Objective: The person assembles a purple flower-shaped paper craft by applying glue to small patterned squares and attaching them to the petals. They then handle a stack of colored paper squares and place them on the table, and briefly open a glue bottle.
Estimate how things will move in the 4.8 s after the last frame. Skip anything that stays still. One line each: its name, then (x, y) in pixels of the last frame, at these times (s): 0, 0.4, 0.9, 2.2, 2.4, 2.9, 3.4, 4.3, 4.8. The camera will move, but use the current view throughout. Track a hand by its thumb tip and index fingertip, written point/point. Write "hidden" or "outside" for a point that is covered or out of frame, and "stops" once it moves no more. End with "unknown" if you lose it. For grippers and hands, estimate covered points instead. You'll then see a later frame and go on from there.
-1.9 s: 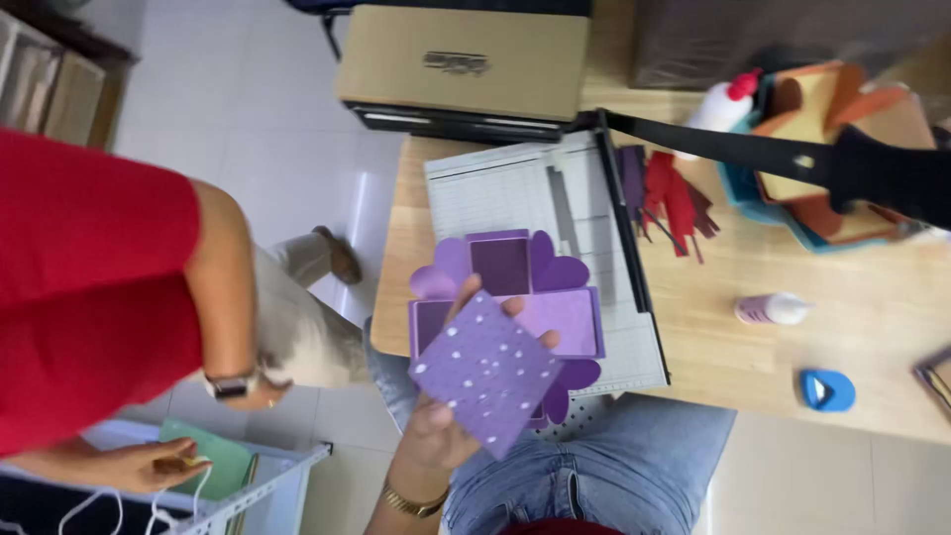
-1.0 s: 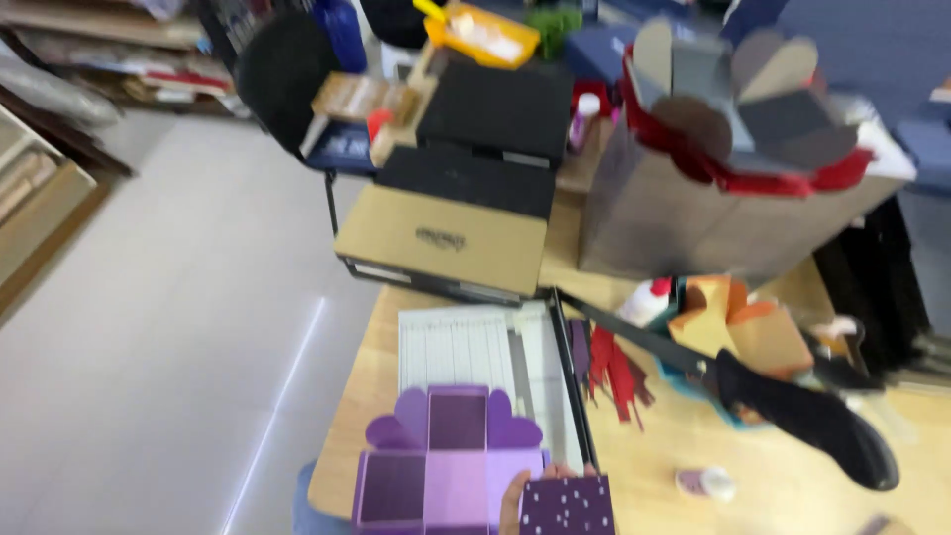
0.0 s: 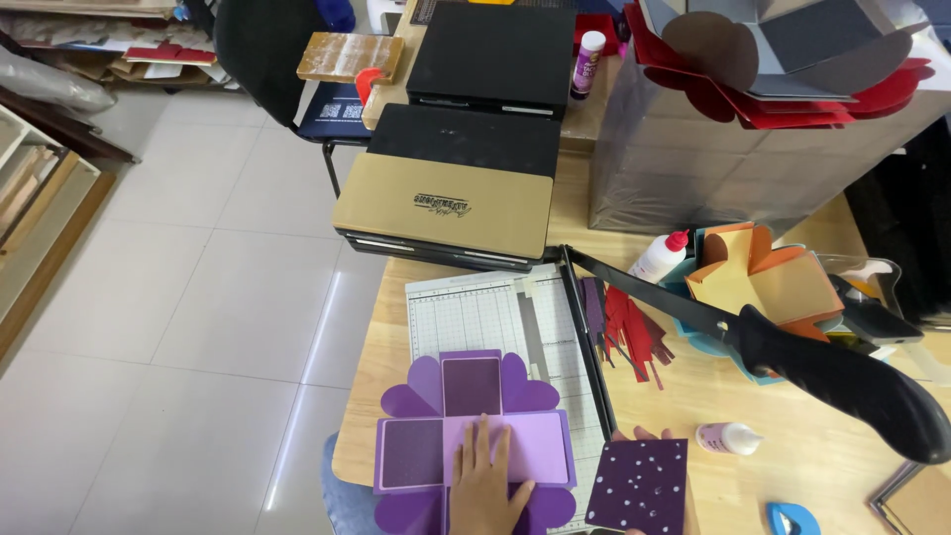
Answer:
purple flower-shaped paper craft: (474, 449) (463, 455) (462, 457) (455, 436) stops
dark purple patterned paper square: hidden (639, 490) (688, 494) (517, 447) (515, 444) (512, 441) (516, 444) stops
dark purple patterned paper square: (471, 386) (483, 391) (491, 394) (465, 372) stops
left hand: (530, 480)/(503, 423) (495, 504)/(498, 438) (511, 486)/(488, 426) (484, 461)/(488, 421) (479, 459)/(491, 422) (483, 459)/(492, 423) stops

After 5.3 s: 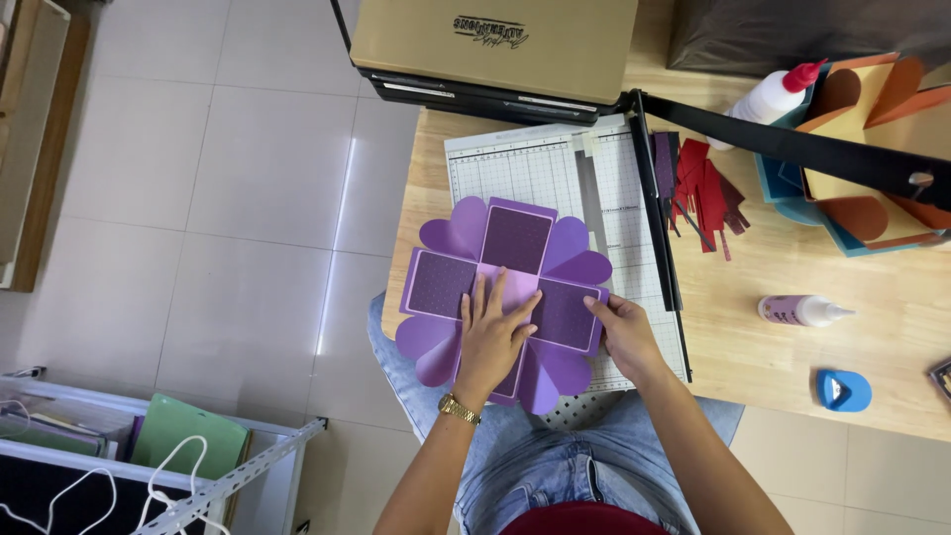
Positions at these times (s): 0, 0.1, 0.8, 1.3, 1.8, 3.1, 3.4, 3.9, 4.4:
left hand: (534, 328)/(542, 294) (535, 327)/(542, 293) (534, 326)/(542, 292) (536, 327)/(543, 293) (536, 327)/(543, 293) (559, 315)/(555, 273) (560, 311)/(557, 270) (559, 308)/(556, 265) (552, 312)/(550, 270)
right hand: (582, 300)/(581, 292) (584, 296)/(581, 291) (587, 293)/(584, 291) (571, 325)/(573, 317) (578, 336)/(595, 328) (567, 332)/(566, 290) (566, 328)/(569, 285) (565, 323)/(567, 281) (603, 315)/(605, 285)

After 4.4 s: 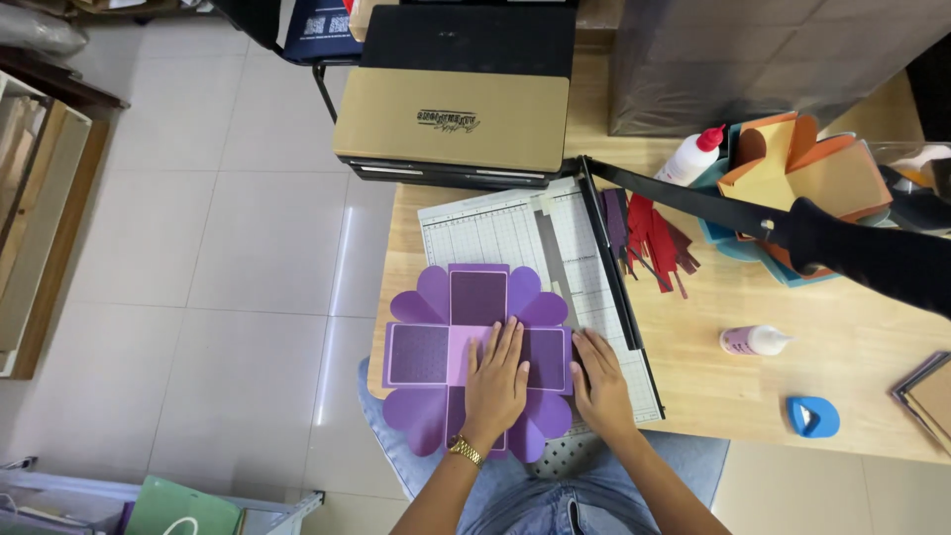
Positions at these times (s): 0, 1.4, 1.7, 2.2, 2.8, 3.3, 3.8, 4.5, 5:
purple flower-shaped paper craft: (477, 355) (480, 361) (482, 361) (481, 365) (460, 374) (469, 357) (469, 362) (469, 363) (469, 354)
dark purple patterned paper square: (542, 358) (539, 363) (541, 363) (540, 367) (469, 436) (431, 414) stops
dark purple patterned paper square: (478, 297) (478, 297) (483, 303) (477, 308) (510, 350) (512, 351) (509, 353) (518, 356) (522, 358)
left hand: (526, 363)/(521, 324) (495, 360)/(496, 329) (414, 353)/(381, 324) (407, 371)/(384, 342) (429, 309)/(449, 281) (492, 375)/(484, 335) (493, 377)/(490, 338) (507, 378)/(493, 341) (502, 365)/(503, 338)
right hand: (574, 362)/(573, 334) (566, 374)/(569, 385) (576, 372)/(573, 365) (575, 372)/(574, 354) (536, 333)/(523, 319) (518, 381)/(508, 336) (520, 384)/(508, 341) (549, 372)/(560, 334) (566, 379)/(558, 341)

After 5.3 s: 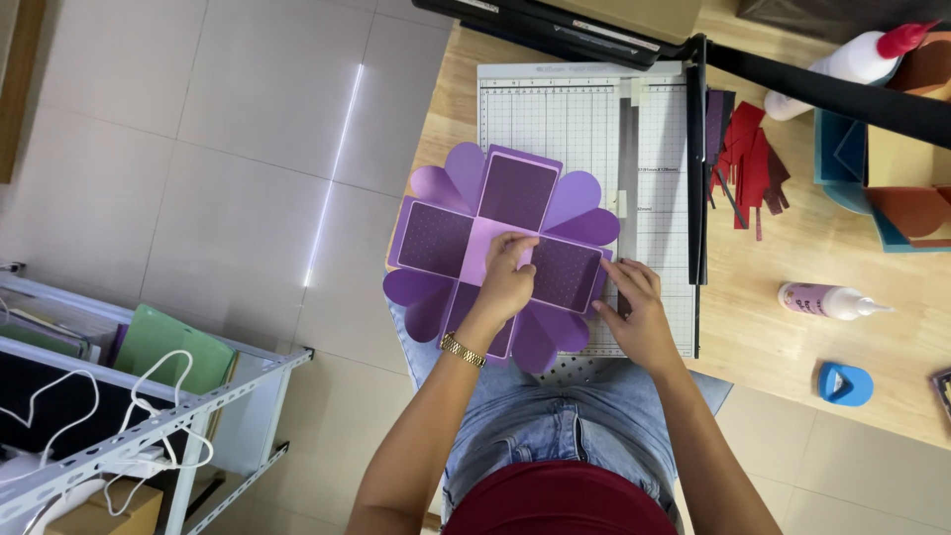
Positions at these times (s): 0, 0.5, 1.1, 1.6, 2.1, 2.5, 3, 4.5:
dark purple patterned paper square: (566, 275) (566, 278) (564, 276) (571, 277) (575, 284) (644, 285) (737, 344) (796, 415)
left hand: (531, 268)/(539, 243) (550, 250)/(538, 247) (547, 244)/(547, 245) (550, 255)/(552, 250) (545, 276)/(567, 260) (559, 291)/(558, 229) (560, 289)/(562, 240) (530, 278)/(528, 277)
right hand: (597, 305)/(604, 260) (594, 309)/(602, 257) (592, 310)/(604, 253) (611, 301)/(625, 258) (567, 321)/(599, 238) (610, 325)/(670, 239) (799, 396)/(707, 305) (825, 441)/(750, 388)

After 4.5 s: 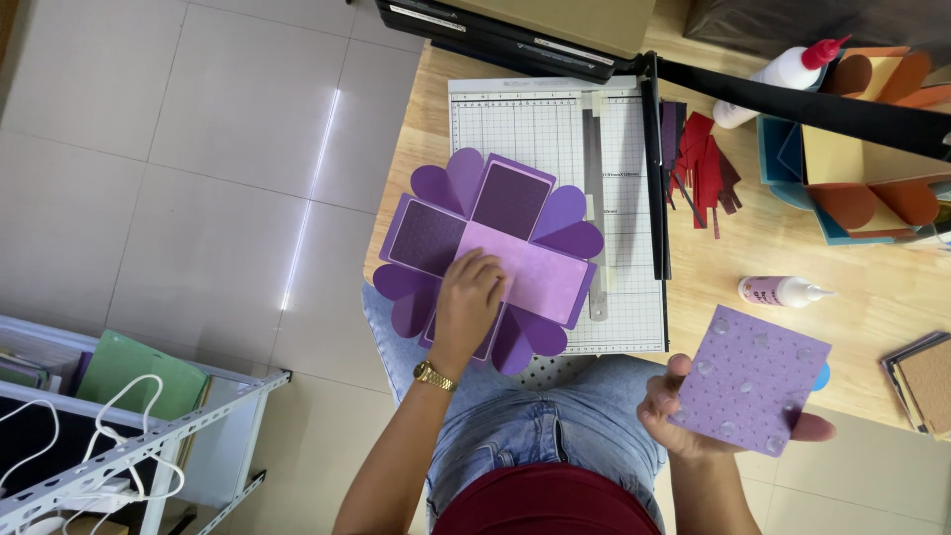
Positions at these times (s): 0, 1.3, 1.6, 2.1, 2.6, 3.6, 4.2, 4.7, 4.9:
dark purple patterned paper square: (749, 380) (403, 332) (429, 339) (584, 384) (649, 444) (681, 507) (679, 512) stops
small glue bottle with purple label: (780, 291) (780, 291) (791, 296) (943, 387) (885, 474) (909, 509) (919, 508) stops
left hand: (505, 278)/(503, 276) (339, 322)/(423, 254) (364, 327)/(439, 263) (523, 384)/(621, 317) (601, 429)/(694, 383) (639, 494)/(733, 426) (637, 501)/(730, 432) (624, 503)/(734, 432) (620, 503)/(733, 430)
right hand: (780, 407)/(709, 361) (751, 298)/(816, 303) (759, 290)/(789, 289) (940, 378)/(947, 369) outside (855, 466)/(833, 466) (866, 460)/(841, 452) (917, 464)/(856, 476) (925, 460)/(875, 466)

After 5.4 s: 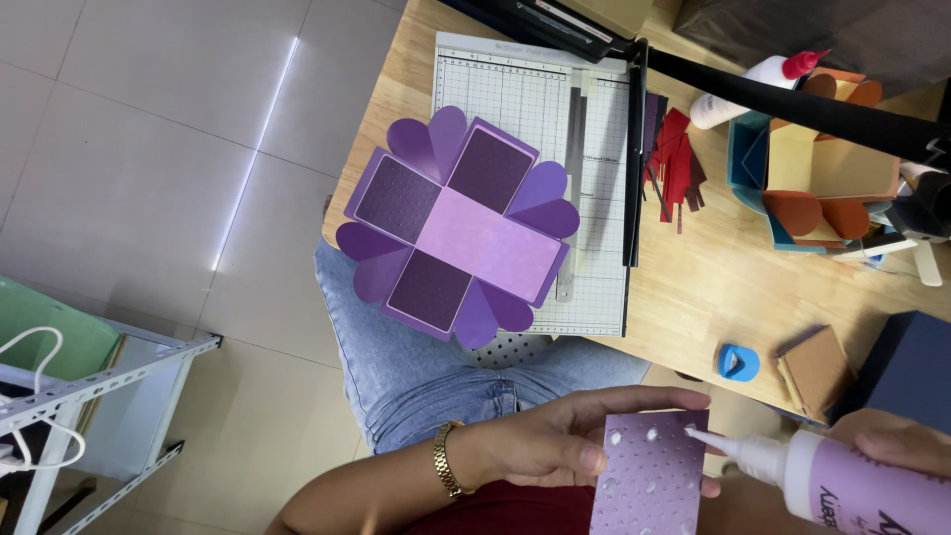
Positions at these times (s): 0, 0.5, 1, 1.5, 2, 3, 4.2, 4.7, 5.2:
dark purple patterned paper square: (651, 476) (646, 471) (634, 456) (638, 453) (636, 446) (628, 431) (634, 429) (640, 438) (636, 437)
small glue bottle with purple label: (847, 483) (855, 496) (827, 513) (800, 521) (775, 524) (819, 534) (795, 509) (808, 495) hidden
left hand: (600, 466)/(707, 404) (597, 455)/(702, 397) (583, 433)/(683, 375) (588, 435)/(687, 376) (585, 420)/(681, 367) (570, 403)/(667, 349) (591, 411)/(667, 351) (599, 424)/(678, 359) (594, 423)/(673, 359)
right hand: outside/(886, 445) (950, 452)/(898, 445) (840, 473)/(795, 469) (815, 487)/(759, 485) outside/(824, 501) (906, 490)/(863, 446) (776, 482)/(753, 492) (784, 466)/(749, 466) unknown

